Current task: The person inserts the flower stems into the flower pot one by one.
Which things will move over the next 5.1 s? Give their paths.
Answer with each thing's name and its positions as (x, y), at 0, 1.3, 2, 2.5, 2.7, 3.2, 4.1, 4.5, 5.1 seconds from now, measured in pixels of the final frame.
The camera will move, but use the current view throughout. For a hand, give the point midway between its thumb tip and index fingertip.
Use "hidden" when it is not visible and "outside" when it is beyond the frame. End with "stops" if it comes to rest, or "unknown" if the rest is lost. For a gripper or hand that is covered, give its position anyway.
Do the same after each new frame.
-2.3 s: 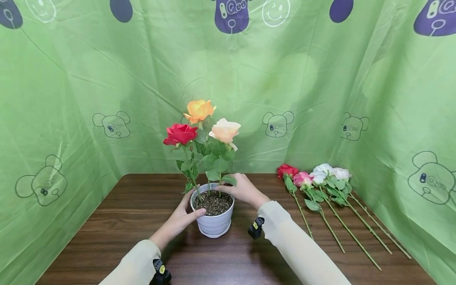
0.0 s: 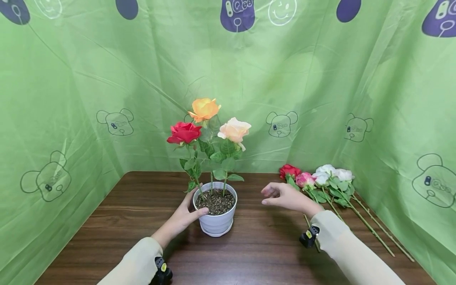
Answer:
red rose: (291, 182) (291, 182) (295, 192) (295, 188) (292, 182) (290, 167) (283, 146) (275, 138) (259, 126)
right hand: (262, 200) (305, 220) (308, 219) (307, 217) (305, 214) (297, 203) (279, 184) (268, 179) (246, 174)

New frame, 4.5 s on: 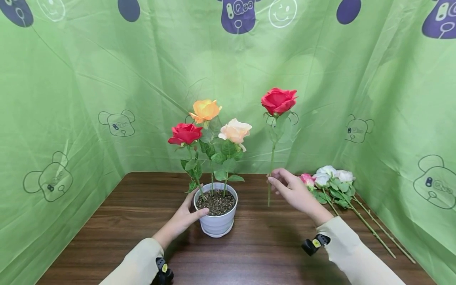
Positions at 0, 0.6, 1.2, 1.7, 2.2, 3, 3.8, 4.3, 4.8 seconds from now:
red rose: (275, 139) (259, 127) (227, 129) (222, 135) (219, 139) (211, 148) (211, 150) (208, 151) (212, 150)
right hand: (269, 179) (247, 175) (221, 172) (213, 174) (212, 177) (209, 186) (212, 192) stops

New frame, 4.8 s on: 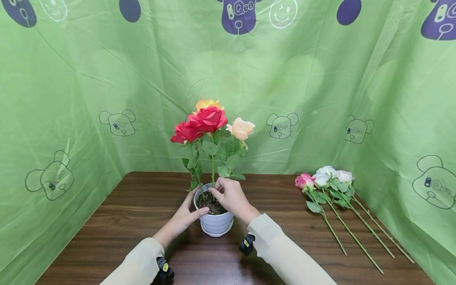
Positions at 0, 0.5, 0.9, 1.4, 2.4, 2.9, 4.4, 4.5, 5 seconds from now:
right hand: (211, 192) (211, 191) (210, 191) (209, 188) (224, 190) (249, 196) (326, 217) stops

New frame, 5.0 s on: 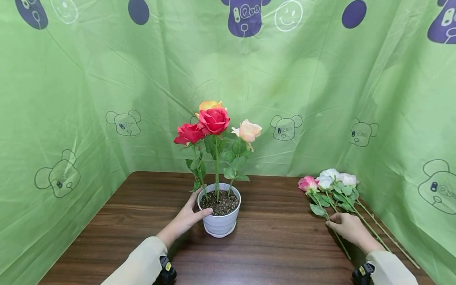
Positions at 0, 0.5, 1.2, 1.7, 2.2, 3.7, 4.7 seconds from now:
pink rose: (320, 206) (320, 205) (320, 194) (309, 178) (296, 166) (235, 152) (209, 164)
right hand: (330, 223) (329, 224) (325, 213) (312, 201) (299, 194) (237, 181) (214, 192)

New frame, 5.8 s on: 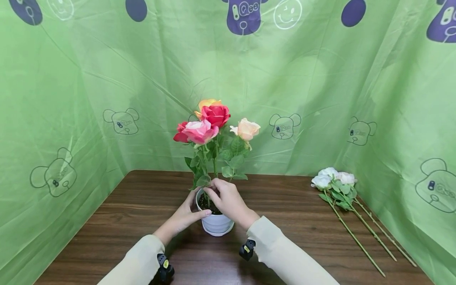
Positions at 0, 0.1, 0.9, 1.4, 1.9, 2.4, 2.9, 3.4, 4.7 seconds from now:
pink rose: (204, 159) (204, 159) (205, 165) (204, 166) (206, 166) (203, 168) stops
right hand: (204, 191) (205, 191) (204, 198) (205, 200) (205, 201) (203, 201) (203, 200) (203, 198) (254, 199)

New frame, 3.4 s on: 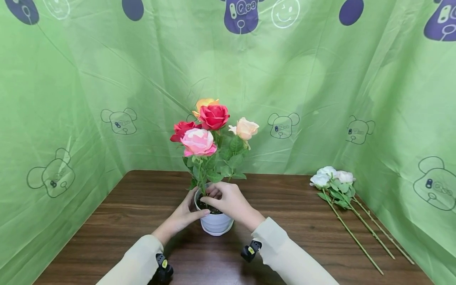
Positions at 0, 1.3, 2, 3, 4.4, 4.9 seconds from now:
white rose: (333, 207) (333, 207) (333, 207) (333, 207) (333, 201) (330, 187)
right hand: (201, 197) (252, 198) (300, 202) (338, 216) (338, 213) (332, 198)

